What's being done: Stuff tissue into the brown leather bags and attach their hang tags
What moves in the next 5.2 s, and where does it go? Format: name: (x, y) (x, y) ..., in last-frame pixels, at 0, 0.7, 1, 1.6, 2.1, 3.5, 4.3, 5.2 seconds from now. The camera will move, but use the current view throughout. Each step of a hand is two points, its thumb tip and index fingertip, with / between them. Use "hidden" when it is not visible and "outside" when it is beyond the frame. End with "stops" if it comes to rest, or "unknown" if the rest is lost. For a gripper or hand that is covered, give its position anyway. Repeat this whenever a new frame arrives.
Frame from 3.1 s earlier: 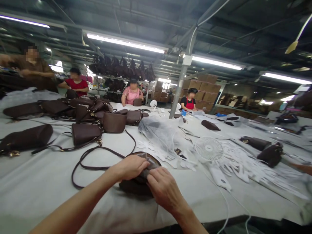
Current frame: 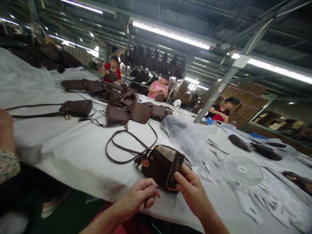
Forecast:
black hang tag: (175, 170) (147, 185) (154, 182) (159, 163) (161, 162) (157, 159) stops
left hand: (158, 187)/(158, 197) (146, 179)/(148, 182) (143, 154)/(146, 161) (150, 158)/(154, 152) (150, 152)/(153, 150) (151, 151)/(154, 150) (147, 146)/(149, 148) (150, 145)/(149, 148)
right hand: (174, 173)/(169, 163) (140, 184)/(139, 177) (149, 158)/(149, 165) (155, 146)/(158, 151) (154, 144)/(156, 147) (156, 146)/(153, 146) (151, 145)/(149, 148) (153, 145)/(151, 147)

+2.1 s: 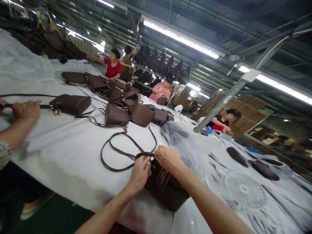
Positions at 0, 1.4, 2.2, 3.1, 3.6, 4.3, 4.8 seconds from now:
black hang tag: (163, 177) (159, 172) stops
left hand: (150, 163)/(154, 160) (152, 161)/(155, 161) (148, 156)/(150, 158) (152, 155)/(150, 157) (153, 154)/(150, 156) (152, 154)/(146, 153) (151, 152)/(146, 150)
right hand: (156, 154)/(157, 158) (157, 156)/(154, 155) (152, 155)/(149, 157) stops

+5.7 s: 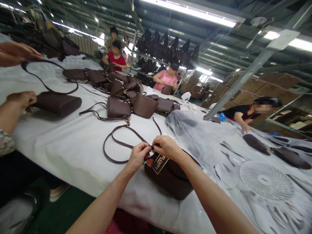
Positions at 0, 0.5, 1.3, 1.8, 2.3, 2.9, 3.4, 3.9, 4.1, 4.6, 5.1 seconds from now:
brown leather bag: (173, 175) (172, 174) (173, 176) (173, 176) (173, 176) (173, 176) (174, 175) (178, 175) (179, 177) (223, 232) outside
black hang tag: (159, 162) (159, 170) (147, 143) (142, 144) (137, 145) (138, 149) (140, 148) (124, 173) (135, 178) (146, 185) (142, 173)
left hand: (152, 147)/(150, 150) (150, 146)/(148, 148) (137, 143)/(138, 146) (132, 142)/(133, 147) (129, 142)/(131, 145) (135, 145)/(133, 149) (141, 153)/(143, 147) (114, 176)/(114, 174) (143, 158)/(144, 166) (175, 139)/(174, 145) (180, 145)/(179, 142)
right hand: (156, 146)/(153, 148) (158, 168)/(154, 164) (156, 145)/(152, 146) (153, 145)/(147, 145) (145, 144)/(143, 145) (146, 153)/(144, 148) (148, 148)/(147, 145) (166, 156)/(164, 149) (166, 162)/(161, 149) (178, 154)/(180, 143) (220, 106)/(211, 108)

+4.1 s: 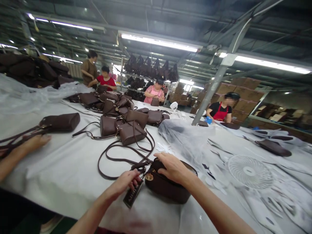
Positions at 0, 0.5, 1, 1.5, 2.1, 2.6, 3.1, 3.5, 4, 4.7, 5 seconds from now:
brown leather bag: (171, 181) (188, 203) (192, 206) (171, 181) (173, 180) (167, 166) (165, 167) stops
black hang tag: (133, 193) (137, 186) (131, 171) stops
left hand: (139, 170)/(141, 179) (159, 146)/(160, 151) (162, 149)/(163, 147) (153, 139)/(151, 139) (167, 147)/(169, 142) (136, 117)/(139, 116) (167, 119)/(164, 122) (158, 129)/(152, 126) (159, 114)/(157, 121) (169, 142)/(170, 134) (169, 140)/(171, 137)
right hand: (160, 170)/(154, 158) (167, 160)/(167, 149) (188, 115)/(183, 117) (217, 151)/(220, 157) (223, 111)/(212, 109) (189, 155)/(181, 155) (165, 126)/(165, 128) (183, 121)/(183, 123) (164, 133)/(160, 132) (175, 132)/(175, 135) (174, 142)/(173, 121)

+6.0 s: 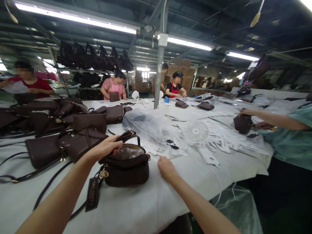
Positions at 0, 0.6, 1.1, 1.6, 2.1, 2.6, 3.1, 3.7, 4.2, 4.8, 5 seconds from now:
brown leather bag: (126, 166) (126, 170) (121, 179) (114, 185) (112, 185) (116, 171) (118, 185) (118, 184) (116, 181) (117, 180) (119, 177)
white tie strip: (155, 158) (164, 153) (142, 168) (125, 168) (120, 161) (124, 149) (123, 150) (123, 149) (120, 148) (122, 129) (115, 127)
left hand: (125, 145)/(121, 144) (124, 142)/(118, 142) (120, 140)/(117, 140) (115, 150)/(127, 134) (119, 139)/(125, 130) (120, 136)/(120, 142) (119, 138)/(123, 143) (121, 145)/(128, 142) (117, 141)/(121, 143) (122, 150)/(129, 143) (117, 148)/(124, 133)
right hand: (161, 165)/(159, 166) (168, 159)/(174, 160) (133, 157)/(136, 155) (114, 152)/(113, 147) (118, 137)/(117, 137) (118, 152)/(123, 148) (121, 144)/(125, 150) (118, 143)/(125, 145) (120, 141)/(121, 141) (122, 116)/(121, 118) (115, 139)/(120, 127)

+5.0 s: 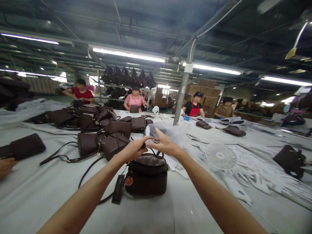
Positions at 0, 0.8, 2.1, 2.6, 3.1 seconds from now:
white tie strip: (148, 134) (153, 145) hidden hidden hidden
left hand: (147, 150)/(154, 140) (150, 176)/(153, 177) unknown
right hand: (148, 143)/(151, 134) (153, 157)/(156, 159) unknown

